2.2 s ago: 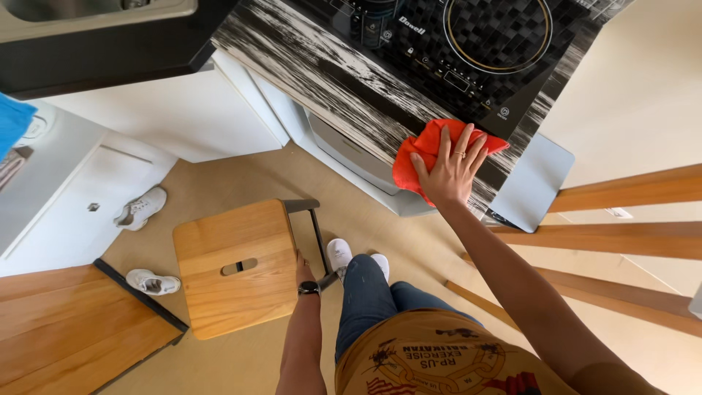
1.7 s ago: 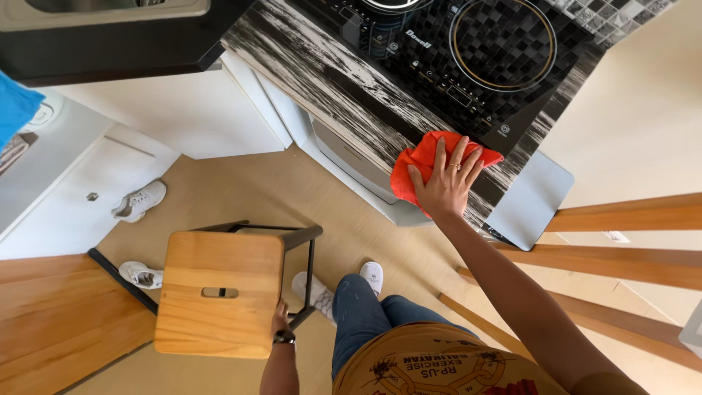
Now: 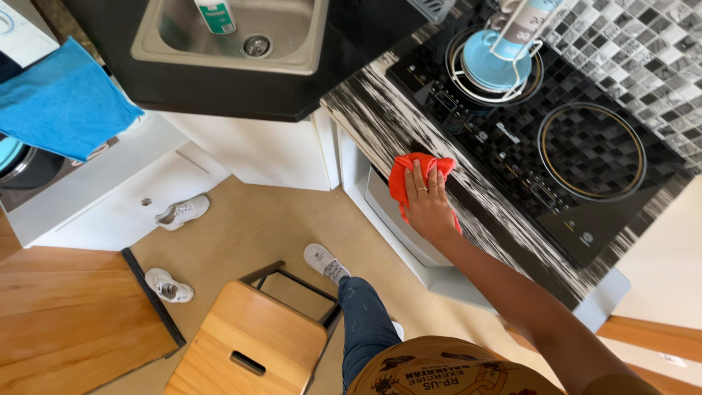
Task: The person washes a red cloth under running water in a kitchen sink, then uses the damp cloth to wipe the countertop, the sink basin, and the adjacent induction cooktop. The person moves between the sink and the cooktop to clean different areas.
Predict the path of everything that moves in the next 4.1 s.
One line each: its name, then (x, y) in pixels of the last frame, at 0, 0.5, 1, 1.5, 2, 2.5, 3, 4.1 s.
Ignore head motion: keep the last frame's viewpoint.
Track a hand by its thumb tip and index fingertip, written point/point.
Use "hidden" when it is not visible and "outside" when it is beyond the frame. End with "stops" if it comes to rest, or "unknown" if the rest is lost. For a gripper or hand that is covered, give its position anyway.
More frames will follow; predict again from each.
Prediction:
red cloth: (420, 189) (343, 98) (329, 35) (332, 0) (323, 9) (190, 59) outside outside
right hand: (403, 201)/(406, 169) (323, 93)/(336, 68) (312, 19)/outside outside (309, 1)/outside (177, 84)/(157, 56) outside outside

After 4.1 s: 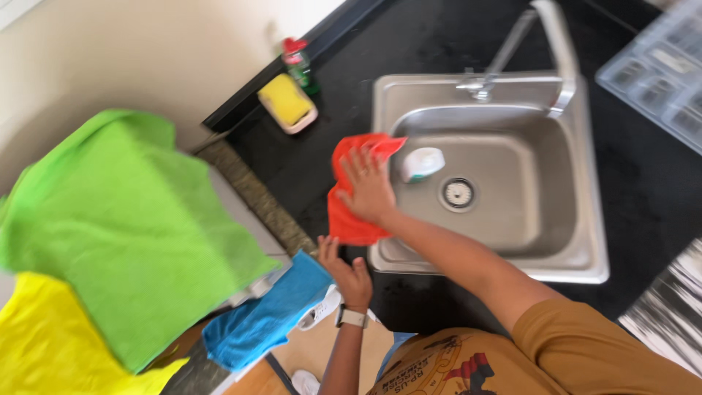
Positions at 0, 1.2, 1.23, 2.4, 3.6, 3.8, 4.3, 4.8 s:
red cloth: (360, 187) (564, 144) (557, 134) (633, 210) (640, 277) (632, 275) (593, 140) (499, 28)
left hand: (361, 260)/(338, 238) (375, 256)/(354, 236) (376, 257)/(354, 236) (363, 238)/(345, 227) (372, 245)/(353, 230) (373, 244)/(355, 231) (380, 248)/(361, 233) (374, 252)/(355, 241)
right hand: (336, 194)/(340, 161) (543, 143)/(543, 117) (536, 132)/(534, 108) (616, 204)/(642, 181) (627, 286)/(634, 250) (588, 261)/(613, 238) (560, 144)/(563, 120) (476, 37)/(477, 17)

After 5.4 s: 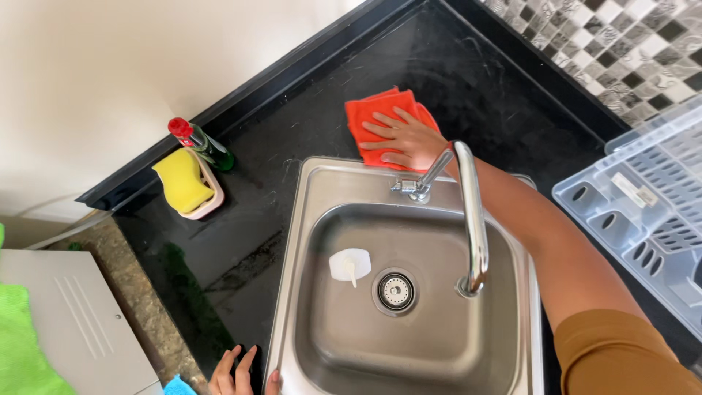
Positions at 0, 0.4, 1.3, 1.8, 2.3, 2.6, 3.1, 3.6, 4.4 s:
red cloth: (389, 128) (487, 177) outside (277, 250) (309, 120) (367, 88) (382, 149) (283, 252) outside
left hand: (274, 363)/(255, 352) (276, 363)/(259, 343) (253, 379)/(252, 344) (221, 357)/(224, 330) (259, 360)/(251, 342) (272, 359)/(262, 345) (263, 358)/(250, 334) (239, 363)/(223, 326) (239, 354)/(231, 329)
right hand: (383, 158)/(364, 146) (466, 198)/(455, 169) outside (253, 264)/(255, 232) (277, 114)/(292, 95) (335, 74)/(364, 60) (351, 126)/(388, 122) (260, 263)/(272, 231) outside

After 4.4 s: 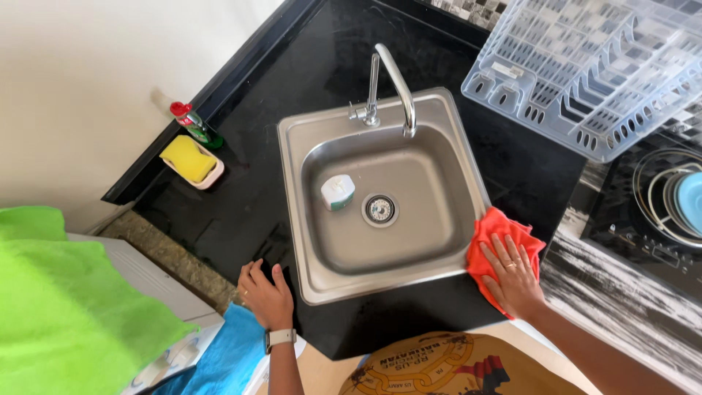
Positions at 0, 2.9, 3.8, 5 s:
red cloth: (505, 258) (410, 36) (496, 192) (509, 236)
white pump soap bottle with teal label: (338, 191) (338, 191) (338, 191) (285, 120)
left hand: (275, 268)/(261, 262) (269, 281)/(253, 285) (287, 257)/(282, 245) (269, 103)/(275, 102)
right hand: (480, 276)/(480, 243) (388, 32)/(397, 18) (467, 207)/(470, 177) (480, 241)/(490, 218)

